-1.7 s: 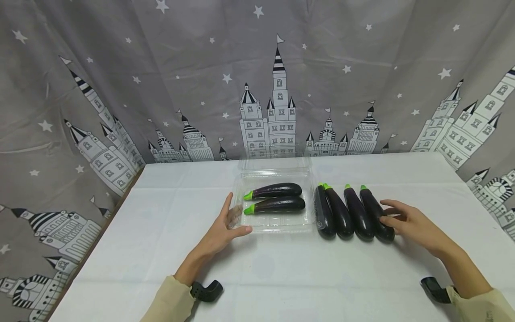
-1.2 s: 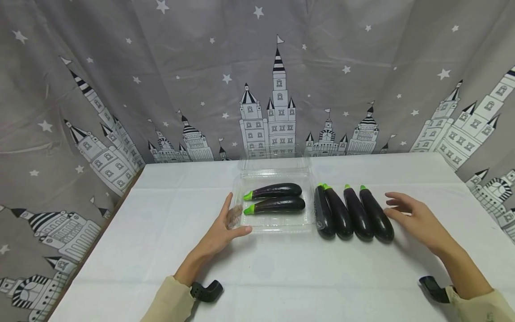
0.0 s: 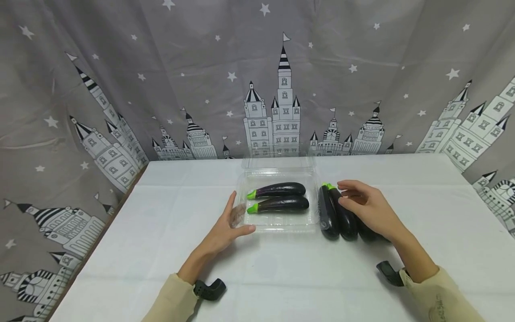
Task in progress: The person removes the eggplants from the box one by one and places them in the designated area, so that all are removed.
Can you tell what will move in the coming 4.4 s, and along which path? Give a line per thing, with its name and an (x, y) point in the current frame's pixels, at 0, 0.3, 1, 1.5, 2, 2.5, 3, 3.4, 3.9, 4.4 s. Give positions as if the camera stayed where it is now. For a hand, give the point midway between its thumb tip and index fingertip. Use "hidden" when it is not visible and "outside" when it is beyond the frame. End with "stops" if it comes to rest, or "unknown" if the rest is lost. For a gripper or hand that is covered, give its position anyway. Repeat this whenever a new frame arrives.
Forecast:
right hand: (328, 192) (308, 194) (275, 192) (269, 196) (266, 204) (266, 211) (266, 211) (265, 211) (265, 204) (269, 196)

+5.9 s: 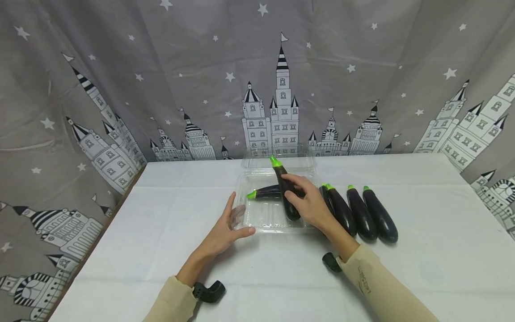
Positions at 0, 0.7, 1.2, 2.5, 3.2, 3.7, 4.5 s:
dark purple eggplant with green stem: (286, 190) (291, 185) (293, 182) (320, 189) (364, 202) (393, 207) (405, 211)
right hand: (274, 183) (279, 181) (281, 179) (307, 185) (349, 196) (380, 200) (393, 203)

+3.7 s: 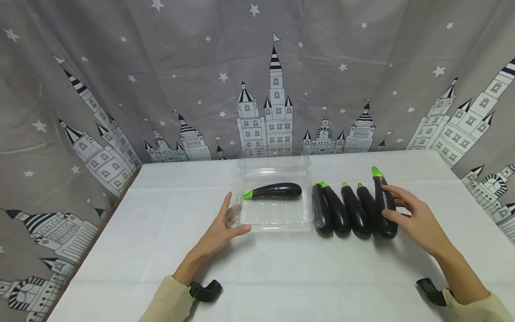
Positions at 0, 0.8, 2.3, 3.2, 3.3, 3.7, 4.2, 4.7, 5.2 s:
dark purple eggplant with green stem: (385, 203) (397, 207) (389, 212) stops
right hand: (372, 196) (385, 199) (377, 205) (380, 208) (380, 209) (380, 208) (380, 207) (384, 206) (385, 202)

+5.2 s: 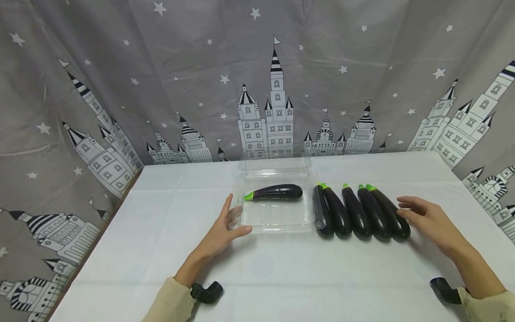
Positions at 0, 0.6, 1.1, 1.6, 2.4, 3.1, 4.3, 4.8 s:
dark purple eggplant with green stem: (276, 191) (276, 191) (276, 191) (276, 191) (276, 191) (275, 190) (274, 203) (274, 202)
right hand: (386, 203) (389, 191) (362, 190) (340, 191) (286, 182) (266, 185) (262, 203) (261, 201)

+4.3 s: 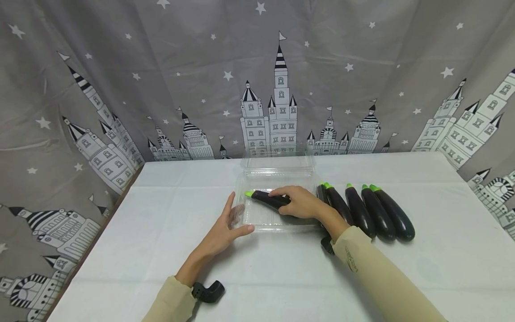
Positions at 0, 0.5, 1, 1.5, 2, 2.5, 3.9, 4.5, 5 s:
dark purple eggplant with green stem: (277, 202) (277, 201) (279, 185) (283, 179) (286, 174) (287, 172) (339, 191) (379, 195) (407, 199)
right hand: (265, 202) (263, 200) (267, 185) (271, 180) (273, 175) (274, 173) (325, 191) (364, 195) (392, 197)

